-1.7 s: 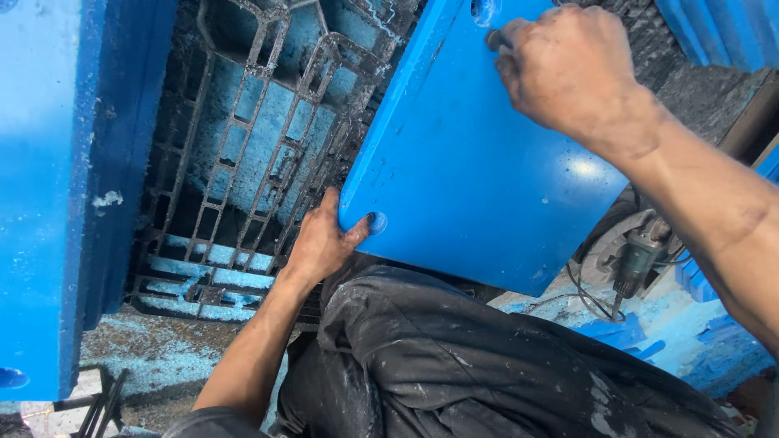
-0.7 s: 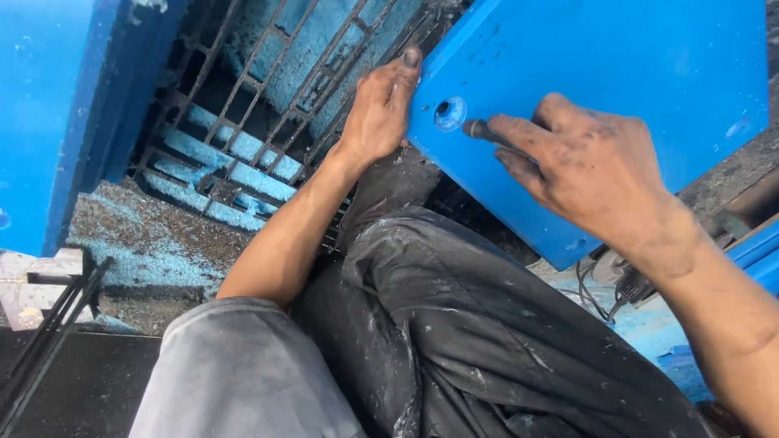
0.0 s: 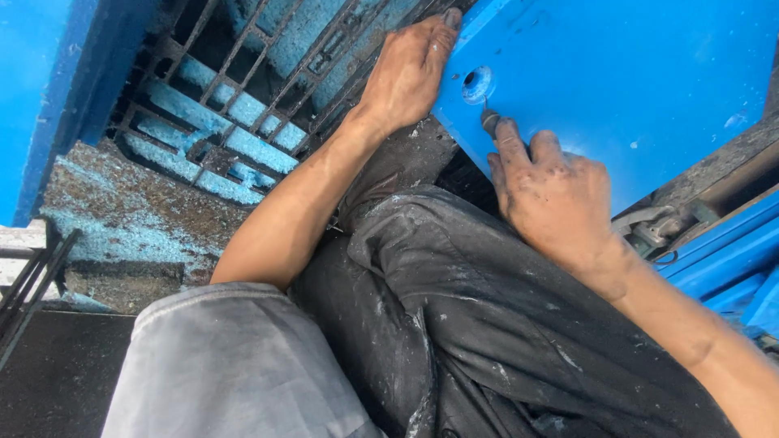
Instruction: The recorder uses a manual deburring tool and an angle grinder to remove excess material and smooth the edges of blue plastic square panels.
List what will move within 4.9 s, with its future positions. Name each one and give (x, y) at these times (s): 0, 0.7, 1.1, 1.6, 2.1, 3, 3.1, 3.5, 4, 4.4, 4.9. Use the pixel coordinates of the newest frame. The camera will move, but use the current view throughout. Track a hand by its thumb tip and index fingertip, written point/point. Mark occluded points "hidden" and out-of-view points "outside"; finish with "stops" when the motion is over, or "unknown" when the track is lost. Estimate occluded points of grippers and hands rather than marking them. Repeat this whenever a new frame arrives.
blue plastic square panel: (615, 55) (603, 43) (603, 83) (537, 59) (527, 8) (560, 46) (613, 35) (731, 58) outside outside outside
manual deburring tool: (497, 127) (523, 127) (712, 207) (554, 246) (585, 220) (587, 204) (587, 202) (588, 194) stops
angle grinder with green disc: (663, 229) (663, 229) (663, 229) (663, 229) (663, 229) (663, 229) (663, 229) (663, 229) (663, 229) (663, 229) (598, 218)
left hand: (450, 21)/(445, 51) (442, 24)/(442, 35) (470, 158)/(497, 129) (500, 199)/(541, 197) outside outside outside outside unknown
right hand: (495, 155)/(497, 117) (530, 107)/(525, 100) (708, 218)/(705, 208) (547, 244)/(556, 248) (573, 229)/(601, 229) (664, 180)/(644, 179) (710, 193)/(695, 184) outside outside (759, 176)/outside (581, 227)/(610, 231)

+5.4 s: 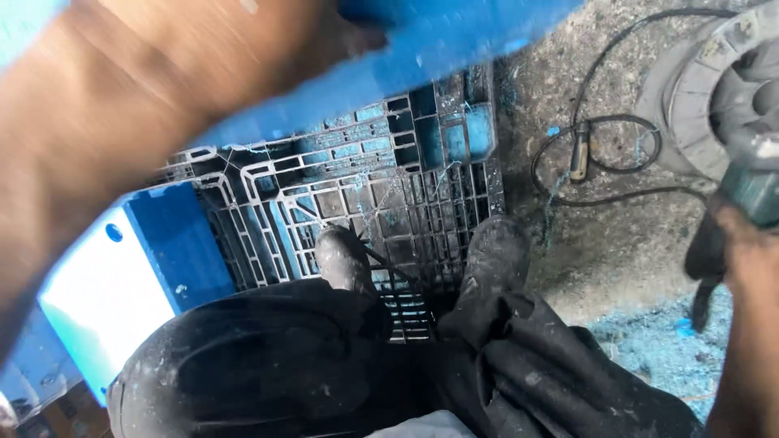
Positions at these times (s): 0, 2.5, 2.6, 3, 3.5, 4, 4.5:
blue plastic square panel: hidden (437, 155) (341, 109) (378, 99) (359, 118) (316, 144) (330, 149)
angle grinder with green disc: (745, 201) hidden hidden hidden (489, 40) (333, 90) (305, 111)

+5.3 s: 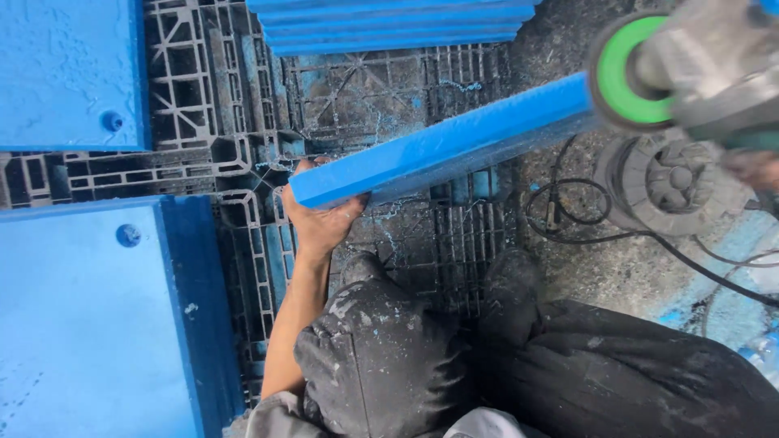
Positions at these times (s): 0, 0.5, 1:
angle grinder with green disc: (712, 79) (746, 83) (745, 111)
left hand: (362, 195)/(340, 183) (364, 197)/(346, 176) (345, 198)/(309, 169)
right hand: (629, 197)/(634, 90) (592, 227)/(610, 115) (738, 191)/outside

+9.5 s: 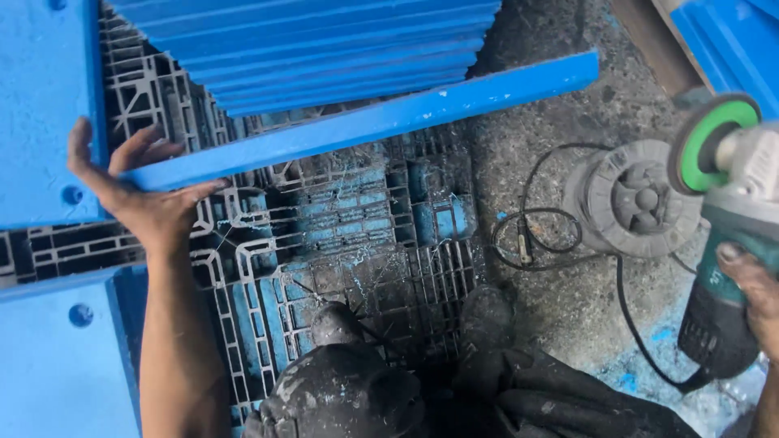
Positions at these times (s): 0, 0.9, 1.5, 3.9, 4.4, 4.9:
blue plastic square panel: (365, 124) (354, 120) (360, 125) (419, 160) (368, 100) (358, 108)
angle grinder with green disc: (736, 237) (738, 159) (484, 155) (686, 261) (712, 241) outside
left hand: (222, 190)/(91, 137) (209, 185)/(159, 143) (233, 155)/(196, 148) (582, 103)/(635, 59) (230, 179)/(57, 82) (207, 153)/(166, 124)
right hand: (737, 273)/(723, 269) (698, 175)/(727, 141) (464, 206)/(493, 121) (686, 277)/(676, 272) unknown

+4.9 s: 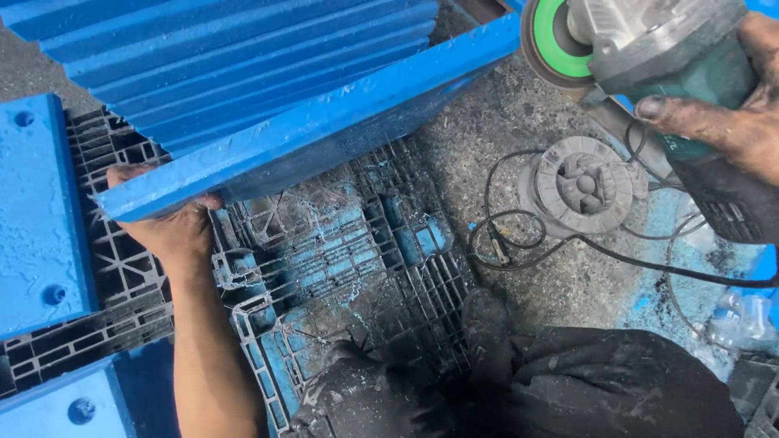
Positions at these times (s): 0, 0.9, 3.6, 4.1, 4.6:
blue plastic square panel: (335, 128) (292, 182) (182, 213) (295, 150) (297, 108)
angle grinder with green disc: (682, 85) (224, 158) (163, 180) (498, 177) (620, 176)
left hand: (210, 193)/(162, 179) (221, 171)/(163, 156) (229, 186)/(165, 156) (189, 190)/(158, 185) (229, 191)/(166, 160)
right hand: (708, 93)/(726, 34) (269, 230)/(205, 137) (206, 250)/(100, 148) unknown

